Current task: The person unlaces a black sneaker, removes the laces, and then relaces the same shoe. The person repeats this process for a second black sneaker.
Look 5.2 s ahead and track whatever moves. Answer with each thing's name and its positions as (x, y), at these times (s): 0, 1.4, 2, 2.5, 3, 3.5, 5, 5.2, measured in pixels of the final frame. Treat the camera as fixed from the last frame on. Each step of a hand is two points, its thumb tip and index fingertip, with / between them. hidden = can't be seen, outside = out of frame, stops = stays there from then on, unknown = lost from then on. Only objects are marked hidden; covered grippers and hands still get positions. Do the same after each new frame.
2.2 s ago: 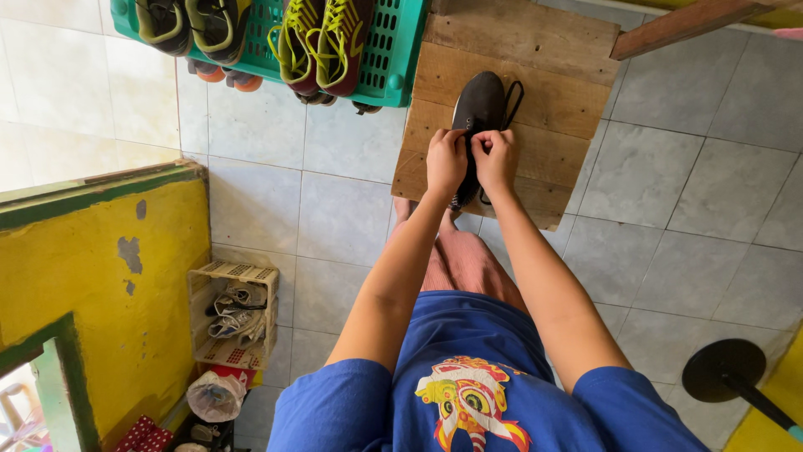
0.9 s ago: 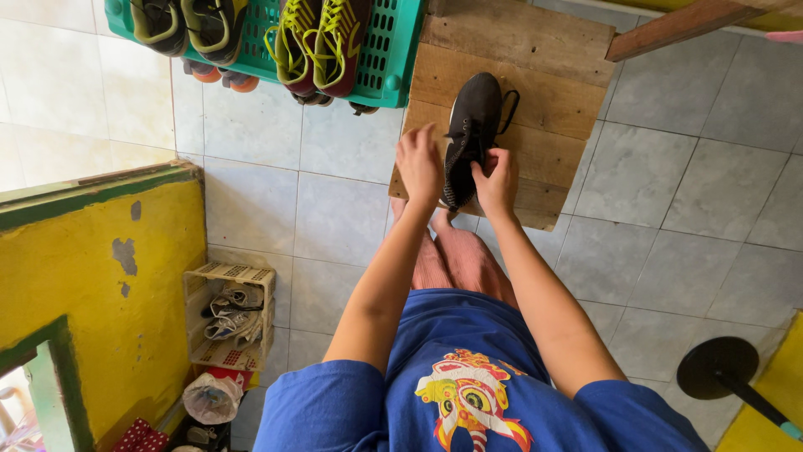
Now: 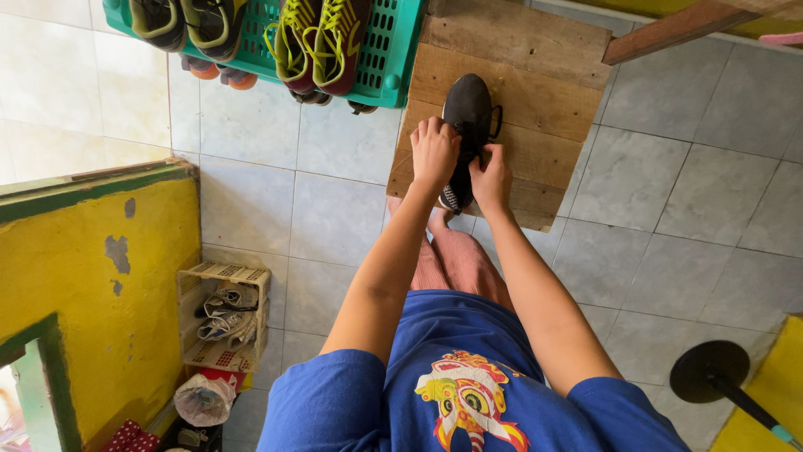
black shoelace: (482, 129) (469, 134) (464, 137) (465, 137) (466, 138) (467, 137) (469, 146) (471, 145)
right hand: (475, 157)/(485, 149) (478, 155)/(486, 150) (479, 156)/(487, 150) (480, 155)/(487, 151) (480, 154)/(487, 150) (480, 154)/(488, 150) (491, 149)/(494, 149) (496, 147)/(498, 147)

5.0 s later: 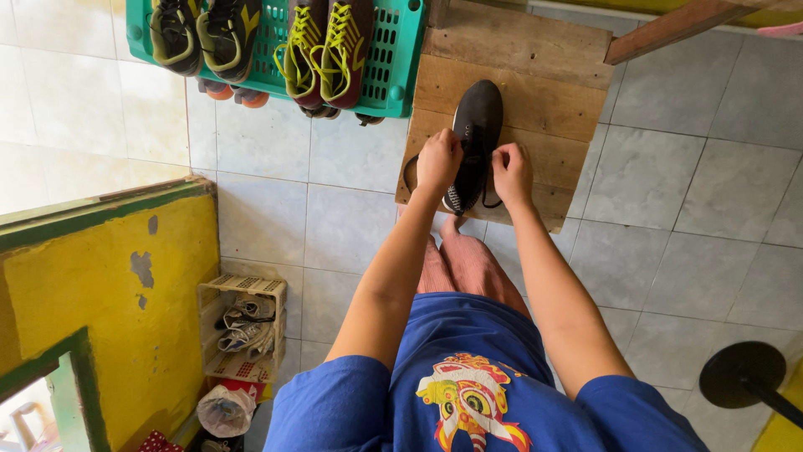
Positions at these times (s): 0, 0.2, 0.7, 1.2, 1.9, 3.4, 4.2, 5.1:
black shoelace: (474, 149) (476, 148) (477, 157) (488, 163) (485, 168) (475, 154) (472, 148) (480, 156)
left hand: (458, 140)/(454, 142) (457, 140)/(453, 140) (470, 143)/(482, 144) (422, 124)/(449, 122) (439, 157)/(430, 144) (475, 161)/(473, 161) (479, 154)/(476, 158) (450, 176)/(443, 174)
right hand: (496, 152)/(499, 151) (501, 149)/(504, 149) (489, 162)/(485, 156) (531, 181)/(526, 179) (572, 179)/(570, 173) (489, 161)/(485, 158) (491, 152)/(486, 155) (506, 176)/(512, 173)

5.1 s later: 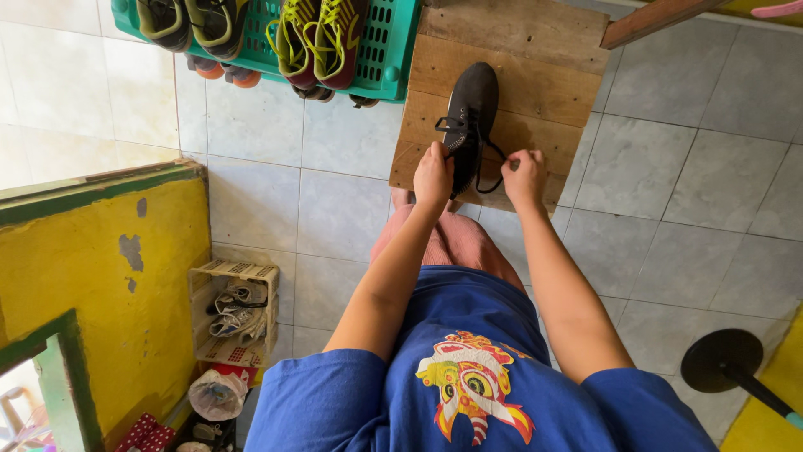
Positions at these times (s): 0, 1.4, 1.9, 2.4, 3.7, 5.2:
black shoelace: (481, 138) (473, 142) (478, 145) (480, 149) (483, 150) (531, 149)
left hand: (451, 157)/(443, 155) (453, 150)/(451, 147) (453, 149)/(450, 147) (454, 150)/(450, 146) (473, 165)/(472, 160) (510, 174)/(504, 176)
right hand: (506, 159)/(512, 156) (485, 151)/(489, 146) (496, 164)/(501, 160) (492, 172)/(500, 169) (494, 156)/(500, 147) (572, 161)/(575, 143)

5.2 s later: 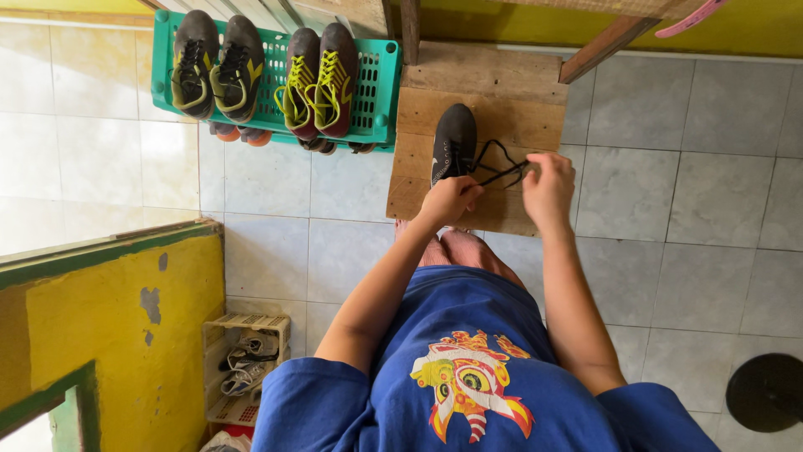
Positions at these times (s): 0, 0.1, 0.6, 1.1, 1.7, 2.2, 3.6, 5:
black shoelace: (496, 166) (485, 162) (482, 161) (477, 160) (476, 153) (475, 152) (482, 151) (474, 157)
left hand: (481, 190)/(477, 193) (483, 193)/(479, 197) (467, 196)/(466, 202) (461, 198)/(459, 202) (439, 170)/(438, 164) stops
right hand: (533, 172)/(532, 156) (508, 184)/(499, 162) (479, 199)/(474, 193) (467, 201)/(469, 198) (451, 175)/(454, 175) (451, 169)/(455, 172) (453, 168)/(456, 167) (457, 187)/(464, 182)

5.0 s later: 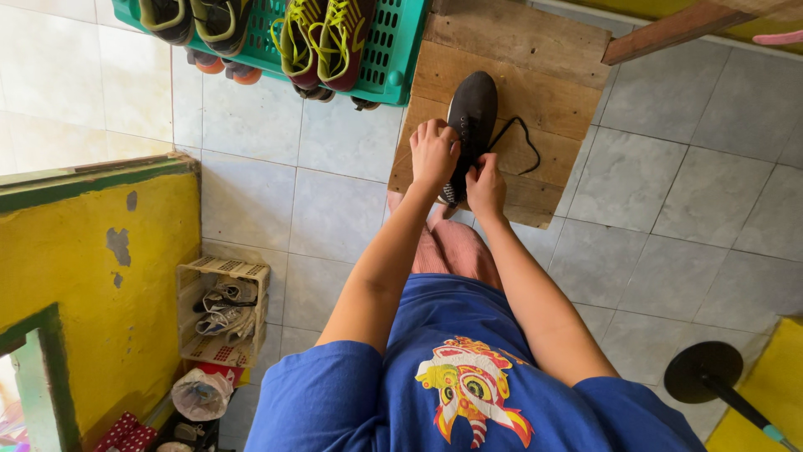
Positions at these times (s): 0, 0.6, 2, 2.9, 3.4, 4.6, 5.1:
left hand: (457, 144)/(453, 138) (452, 146)/(449, 135) (453, 145)/(448, 137) (445, 114)/(469, 116) (424, 111)/(439, 117) (466, 151)/(463, 155) (468, 151)/(464, 155)
right hand: (471, 167)/(479, 162) (472, 166)/(482, 162) (474, 168)/(484, 163) (476, 168)/(472, 161) (548, 180)/(544, 173) (480, 152)/(478, 150) (478, 154)/(477, 151)

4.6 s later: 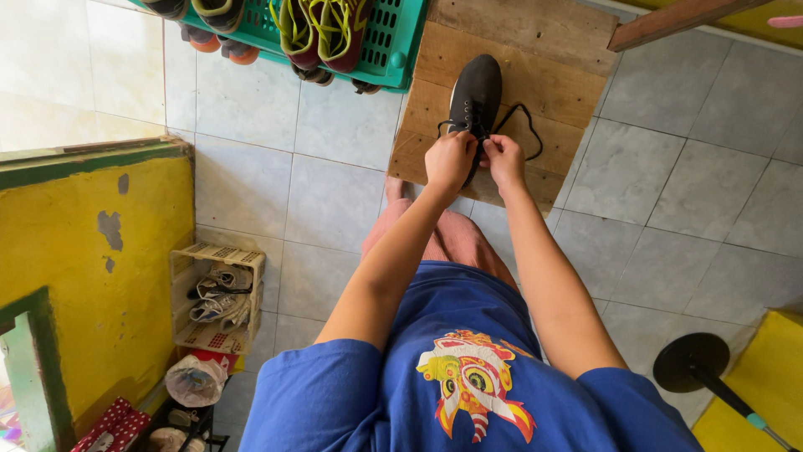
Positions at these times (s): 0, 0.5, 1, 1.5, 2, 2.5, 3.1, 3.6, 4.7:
left hand: (474, 139)/(471, 143) (475, 140)/(471, 144) (465, 146)/(457, 141) (453, 156)/(443, 150) (453, 157)/(444, 149) (452, 152)/(441, 144) (454, 140)/(443, 133) (461, 137)/(454, 133) (456, 133)/(456, 127)
right hand: (486, 141)/(484, 139) (485, 143)/(483, 139) (503, 136)/(500, 138) (488, 139)/(492, 135) (493, 157)/(501, 148) (503, 167)/(508, 164) (501, 159)/(506, 158) (523, 162)/(523, 152) (475, 131)/(478, 129)

